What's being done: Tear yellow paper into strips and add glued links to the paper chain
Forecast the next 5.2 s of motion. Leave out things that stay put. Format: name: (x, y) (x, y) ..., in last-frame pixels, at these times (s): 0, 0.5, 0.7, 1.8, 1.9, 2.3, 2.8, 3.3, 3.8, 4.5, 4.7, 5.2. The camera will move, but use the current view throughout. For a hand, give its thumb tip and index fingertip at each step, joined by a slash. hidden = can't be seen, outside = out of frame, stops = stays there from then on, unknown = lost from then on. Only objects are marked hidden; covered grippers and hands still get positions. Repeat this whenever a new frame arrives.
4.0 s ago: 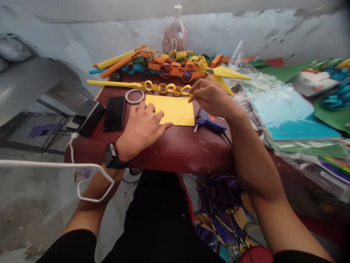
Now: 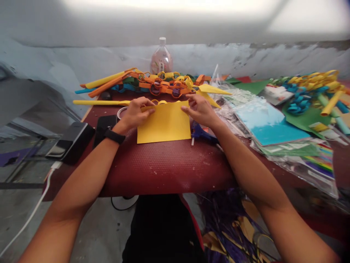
yellow paper sheet: (164, 123) (176, 104) (172, 105) (179, 79) (180, 88) (181, 97) (176, 81) (141, 66) (125, 54) (122, 54) (119, 64) (159, 95)
blue hot glue gun: (201, 133) (201, 133) (201, 133) (201, 133) (201, 133) (201, 133) (201, 133) (201, 133) (200, 136) (241, 109) (242, 112) (242, 112)
left hand: (154, 111)/(154, 109) (164, 115)/(162, 108) (165, 109)/(163, 103) (170, 115)/(166, 110) (171, 116)/(166, 112) (173, 122)/(168, 110) (163, 118)/(159, 109) (148, 100)/(140, 94) (142, 95)/(133, 93) (140, 94)/(131, 92) (139, 92)/(130, 91) (162, 111)/(158, 104)
right hand: (180, 109)/(182, 98) (194, 91)/(195, 90) (188, 95)/(188, 100) (180, 101)/(181, 105) (173, 110)/(176, 111) (170, 115)/(180, 118) (204, 86)/(209, 96) (193, 100)/(198, 104) (205, 144)/(202, 140) (241, 116)/(241, 113) (246, 110)/(246, 108) (155, 111)/(159, 118)

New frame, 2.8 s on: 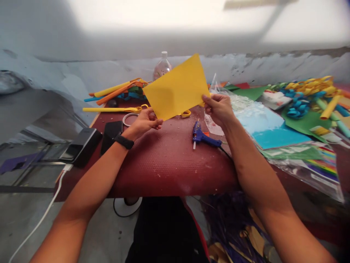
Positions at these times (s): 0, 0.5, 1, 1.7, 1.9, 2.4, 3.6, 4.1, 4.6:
yellow paper sheet: (178, 89) (146, 77) (132, 68) (129, 67) (127, 75) (162, 102) (179, 103) (170, 108) (171, 110)
blue hot glue gun: (203, 137) (203, 137) (201, 140) (240, 114) (240, 118) stops
left hand: (166, 124)/(162, 115) (152, 106)/(145, 101) (146, 102)/(138, 100) (144, 102)/(137, 100) (143, 100)/(136, 98) (165, 117)/(161, 110) (166, 121)/(163, 106) (168, 119)/(162, 108) (171, 117)/(169, 119)
right hand: (203, 94)/(209, 102) (194, 106)/(199, 110) (206, 148)/(203, 144) (242, 121)/(241, 118) (245, 115)/(246, 113) (159, 117)/(162, 123) (199, 94)/(196, 100) (174, 114)/(177, 112) (172, 117)/(169, 118)

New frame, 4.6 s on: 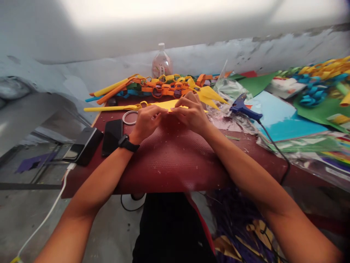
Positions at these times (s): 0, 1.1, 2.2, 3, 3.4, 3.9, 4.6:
yellow paper sheet: (170, 105) (163, 115) (170, 111) (172, 110) (172, 114) (170, 126) (157, 105)
left hand: (169, 112)/(167, 115) (144, 95)/(141, 98) (146, 96)/(140, 99) (147, 98)/(141, 99) (148, 97)/(142, 98) (170, 114)/(168, 114) (126, 82)/(128, 92)
right hand: (170, 112)/(168, 113) (180, 106)/(182, 94) (195, 90)/(197, 95) (197, 91)/(201, 92) (195, 94)/(198, 91) (168, 111)/(165, 114) (196, 100)/(197, 102)

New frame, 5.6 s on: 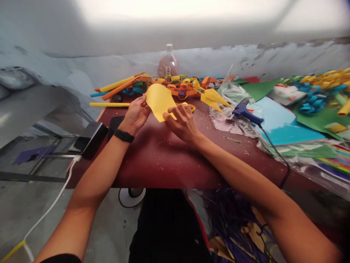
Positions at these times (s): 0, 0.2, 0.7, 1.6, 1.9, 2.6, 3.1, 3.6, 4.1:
yellow paper sheet: (161, 102) (161, 103) (179, 114) (174, 144) (176, 153) (177, 156) (178, 153) (182, 152) (179, 145)
left hand: (145, 88)/(149, 93) (146, 83)/(152, 90) (160, 95)/(156, 86) (167, 120)/(168, 117) (172, 124)/(172, 125) (171, 124)/(170, 127) (172, 119)/(171, 122) (165, 127)/(167, 121) (164, 123)/(159, 120)
right hand: (167, 120)/(161, 117) (171, 114)/(168, 117) (183, 98)/(194, 114) (187, 107)/(189, 101) (171, 124)/(173, 124) (172, 124)/(175, 127) (173, 119)/(175, 121) (179, 117)/(192, 120) (180, 113)/(196, 116)

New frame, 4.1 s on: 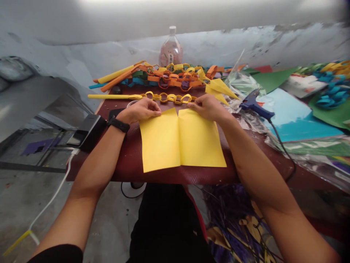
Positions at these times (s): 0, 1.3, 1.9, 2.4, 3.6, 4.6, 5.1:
yellow paper sheet: (180, 140) (175, 110) (173, 102) (172, 102) (175, 97) (168, 98) (149, 80)
left hand: (164, 116)/(160, 113) (142, 90)/(139, 91) (140, 86)/(137, 90) (147, 91)/(141, 87) (146, 91)/(146, 96) (146, 94)/(143, 87) (143, 90)/(139, 83)
right hand: (182, 106)/(200, 109) (211, 81)/(210, 83) (205, 83)/(207, 78) (198, 95)/(205, 80) (204, 88)/(203, 87) (199, 94)/(201, 79) (205, 90)/(206, 76)

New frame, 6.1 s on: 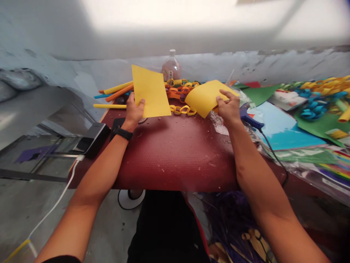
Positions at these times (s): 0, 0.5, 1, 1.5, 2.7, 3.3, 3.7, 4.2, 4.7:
yellow paper sheet: (151, 93) (164, 96) (177, 104) (178, 110) (178, 108) (181, 119) (178, 113) (175, 121) (176, 117)
left hand: (146, 99)/(142, 94) (157, 100)/(155, 95) (170, 109)/(167, 102) (176, 114)/(175, 109) (169, 110)/(167, 105) (165, 102)/(167, 107) (166, 110)/(161, 105) (171, 113)/(166, 112) (172, 110)/(167, 111)
right hand: (215, 94)/(218, 89) (196, 98)/(194, 102) (194, 100)/(189, 110) (183, 108)/(180, 109) (188, 109)/(190, 104) (191, 106)/(193, 107) (194, 99)/(194, 96) (185, 112)/(187, 101) (186, 110)/(196, 115)

